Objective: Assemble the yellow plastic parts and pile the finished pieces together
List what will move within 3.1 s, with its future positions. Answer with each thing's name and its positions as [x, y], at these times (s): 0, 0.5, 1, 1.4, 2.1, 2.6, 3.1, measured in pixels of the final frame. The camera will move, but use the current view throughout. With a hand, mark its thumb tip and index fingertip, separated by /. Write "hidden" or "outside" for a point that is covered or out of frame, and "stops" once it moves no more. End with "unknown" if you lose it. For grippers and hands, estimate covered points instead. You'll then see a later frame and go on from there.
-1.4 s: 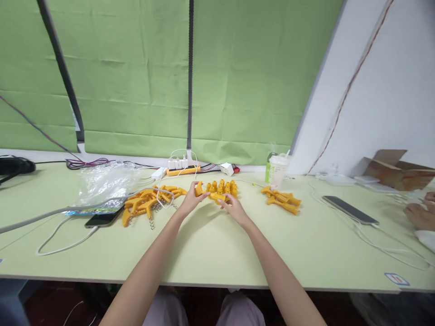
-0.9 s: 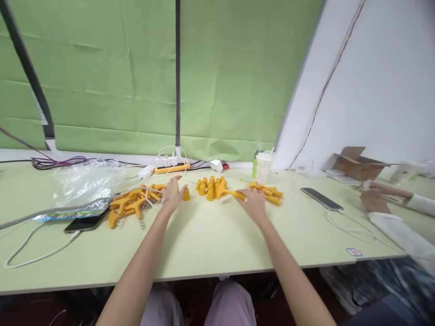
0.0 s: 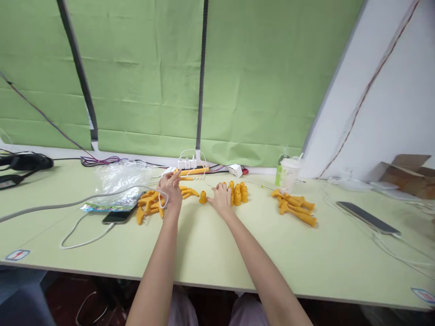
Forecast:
yellow T-handle corkscrew: [174, 177] [180, 181] [198, 191] [206, 194] [206, 192] stops
yellow plastic sleeve: [203, 197] [199, 196] [239, 197] [232, 201] [226, 199] stops
left hand: [176, 179]/[180, 172] [181, 175]/[181, 175] [202, 183]/[201, 186] [211, 188]/[208, 188] [210, 187]/[208, 185] [210, 187]/[210, 185] [207, 185]/[206, 183]
right hand: [206, 197]/[207, 191] [197, 199]/[196, 193] [236, 198]/[238, 193] [231, 203]/[228, 198] [229, 200]/[227, 199] [232, 196]/[230, 198] [227, 201]/[225, 197]

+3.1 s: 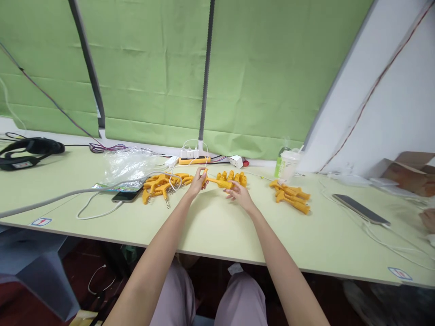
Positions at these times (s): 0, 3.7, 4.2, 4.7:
left hand: [208, 171]/[207, 170] [216, 177]/[207, 171] stops

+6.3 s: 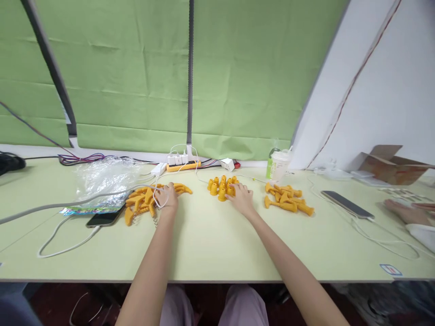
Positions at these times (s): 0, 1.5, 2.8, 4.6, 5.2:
yellow T-handle corkscrew: hidden [178, 192] [200, 188] stops
yellow plastic sleeve: [231, 191] [213, 201] [218, 190] stops
left hand: [181, 189]/[179, 190] [179, 181]/[179, 189] [198, 180]/[198, 188] stops
right hand: [229, 193]/[230, 187] [213, 204]/[210, 195] [220, 189]/[220, 183] [224, 189]/[221, 196] [218, 197]/[222, 186]

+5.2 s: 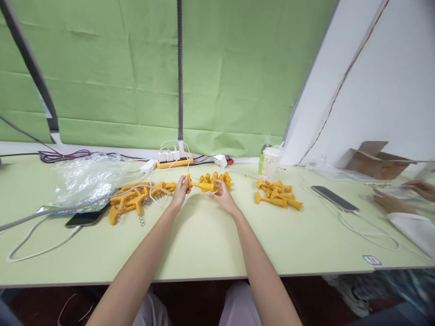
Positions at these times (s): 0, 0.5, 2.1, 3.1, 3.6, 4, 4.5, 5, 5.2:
left hand: [189, 176]/[189, 182] [190, 176]/[190, 183] [195, 185]/[190, 184] [198, 184]/[193, 182] [197, 182]/[193, 182] [195, 180]/[191, 180] [198, 183]/[192, 180] [200, 185]/[194, 182] [201, 185]/[193, 179]

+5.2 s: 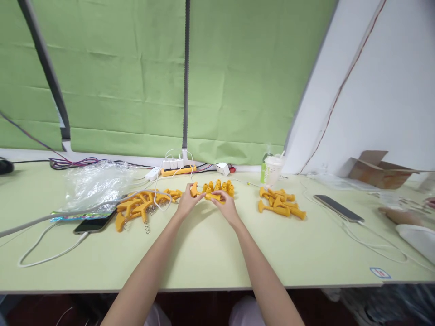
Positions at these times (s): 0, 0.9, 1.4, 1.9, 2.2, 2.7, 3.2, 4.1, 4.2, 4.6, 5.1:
yellow T-handle corkscrew: [194, 190] [195, 191] [194, 190] [194, 191] [194, 190] [196, 193] [262, 215] [257, 206] stops
yellow plastic sleeve: [213, 197] [214, 198] [213, 198] [212, 198] [212, 198] [213, 200] [282, 219] [277, 211] stops
yellow T-handle corkscrew: hidden hidden hidden hidden hidden hidden hidden [179, 189] [182, 190] [188, 192] [187, 192]
left hand: [205, 194]/[197, 187] [199, 189]/[196, 189] [200, 191]/[195, 187] [201, 192]/[195, 187] [203, 192]/[195, 187] [200, 189]/[196, 189] [176, 198]/[172, 196] [182, 182]/[178, 184] [186, 182]/[182, 185] [190, 182]/[186, 185] [191, 183]/[187, 185]
right hand: [212, 199]/[211, 195] [212, 199]/[211, 196] [211, 198]/[211, 196] [211, 199]/[210, 196] [211, 198]/[210, 195] [214, 203]/[212, 198] [276, 219]/[279, 218] [218, 195]/[218, 190] stops

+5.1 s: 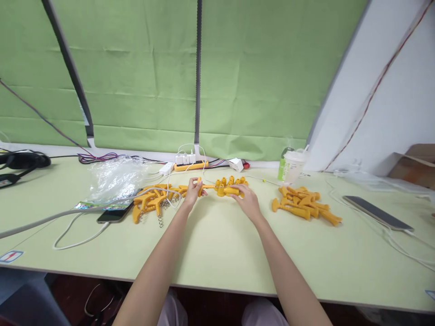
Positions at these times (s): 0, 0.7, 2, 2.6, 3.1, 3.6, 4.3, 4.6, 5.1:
yellow T-handle corkscrew: [200, 187] [206, 185] [206, 183] stops
left hand: [205, 178]/[200, 180] [212, 181]/[206, 180] [211, 181]/[206, 179] [211, 182]/[206, 179] [213, 183]/[208, 180] [213, 183]/[208, 180] [210, 182]/[207, 179] [212, 181]/[214, 181] [215, 185]/[214, 183]

